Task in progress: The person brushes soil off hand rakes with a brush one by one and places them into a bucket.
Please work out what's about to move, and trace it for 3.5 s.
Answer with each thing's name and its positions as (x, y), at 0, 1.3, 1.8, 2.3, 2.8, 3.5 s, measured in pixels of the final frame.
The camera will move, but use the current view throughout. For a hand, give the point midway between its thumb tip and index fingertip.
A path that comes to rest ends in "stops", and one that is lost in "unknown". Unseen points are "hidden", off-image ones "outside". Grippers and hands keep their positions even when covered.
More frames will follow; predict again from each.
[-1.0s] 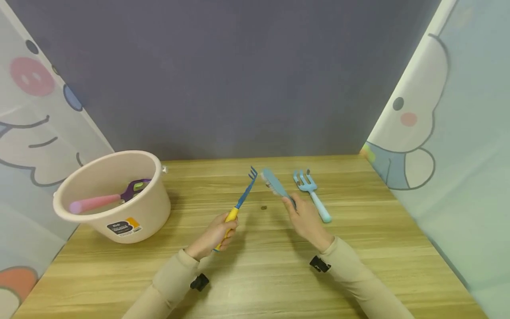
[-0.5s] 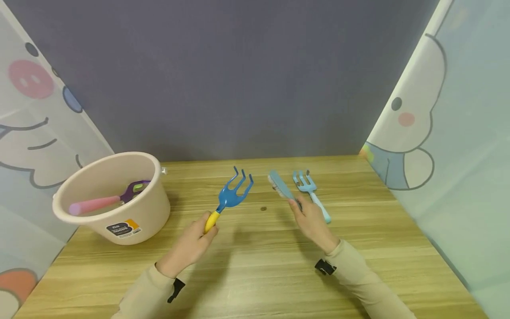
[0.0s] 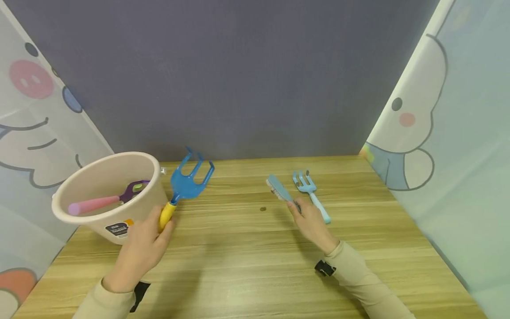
blue hand rake with yellow handle: (173, 203) (89, 183) (101, 176) (105, 182) (109, 188) hidden
left hand: (164, 223) (66, 196) (75, 188) (97, 196) (99, 204) unknown

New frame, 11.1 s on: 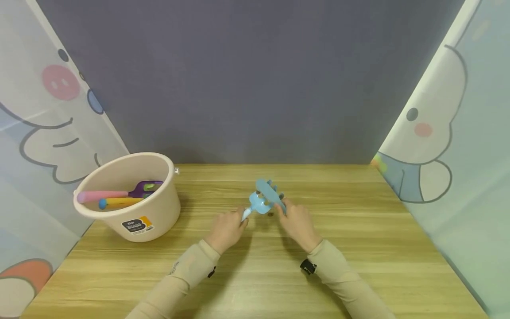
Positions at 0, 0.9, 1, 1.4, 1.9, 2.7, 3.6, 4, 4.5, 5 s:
blue scrubbing brush: (273, 195) (268, 196) (266, 198) (263, 199) (263, 201) (266, 198) (262, 197) (259, 203) (266, 193) (280, 187)
right hand: (278, 209) (276, 211) (274, 214) (271, 214) (272, 215) (274, 214) (270, 211) (266, 216) (271, 207) (285, 201)

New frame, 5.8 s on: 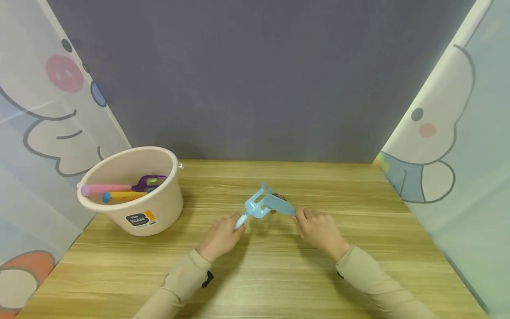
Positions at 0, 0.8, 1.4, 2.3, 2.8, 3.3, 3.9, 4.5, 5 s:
light blue hand rake: (245, 216) (246, 215) (247, 215) (247, 214) (249, 214) (244, 212) (242, 198) (247, 199) (248, 202)
blue scrubbing brush: (284, 207) (286, 201) (285, 204) (283, 206) (288, 201) (289, 194) (307, 187) (301, 186) (294, 187)
left hand: (242, 231) (243, 230) (244, 232) (243, 229) (246, 228) (241, 226) (243, 215) stops
right hand: (299, 218) (296, 215) (300, 214) (296, 217) (300, 213) (297, 211) (311, 204) (305, 204) (298, 204)

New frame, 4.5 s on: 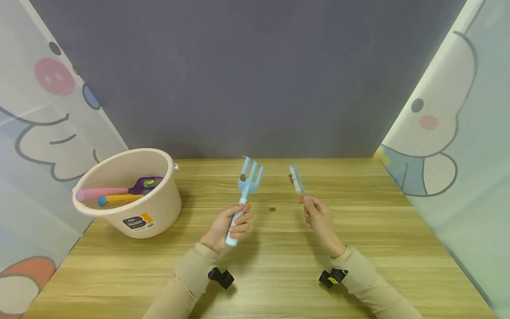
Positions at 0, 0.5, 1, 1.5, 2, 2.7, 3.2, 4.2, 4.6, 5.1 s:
light blue hand rake: (243, 199) (244, 203) (246, 204) (247, 205) (247, 203) (249, 206) (246, 206) (241, 201) (248, 209) (252, 212)
blue scrubbing brush: (298, 184) (291, 186) (281, 182) (276, 188) (274, 194) (281, 174) (280, 189) (273, 200) (280, 182) (262, 194)
left hand: (241, 212) (240, 214) (241, 216) (240, 216) (241, 213) (245, 218) (241, 217) (237, 211) (245, 220) (250, 225)
right hand: (303, 202) (296, 203) (284, 199) (278, 205) (277, 211) (287, 192) (284, 207) (278, 220) (285, 202) (272, 208)

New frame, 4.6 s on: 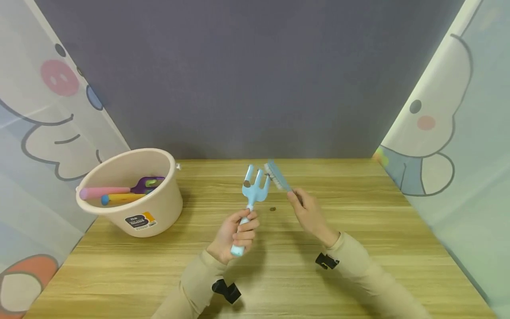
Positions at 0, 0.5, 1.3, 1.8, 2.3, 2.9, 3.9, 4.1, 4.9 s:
blue scrubbing brush: (281, 181) (263, 192) (261, 194) (264, 185) (258, 196) (259, 194) (271, 186) (275, 186) hidden
right hand: (286, 200) (273, 206) (271, 209) (273, 199) (270, 212) (269, 209) (278, 200) (282, 200) unknown

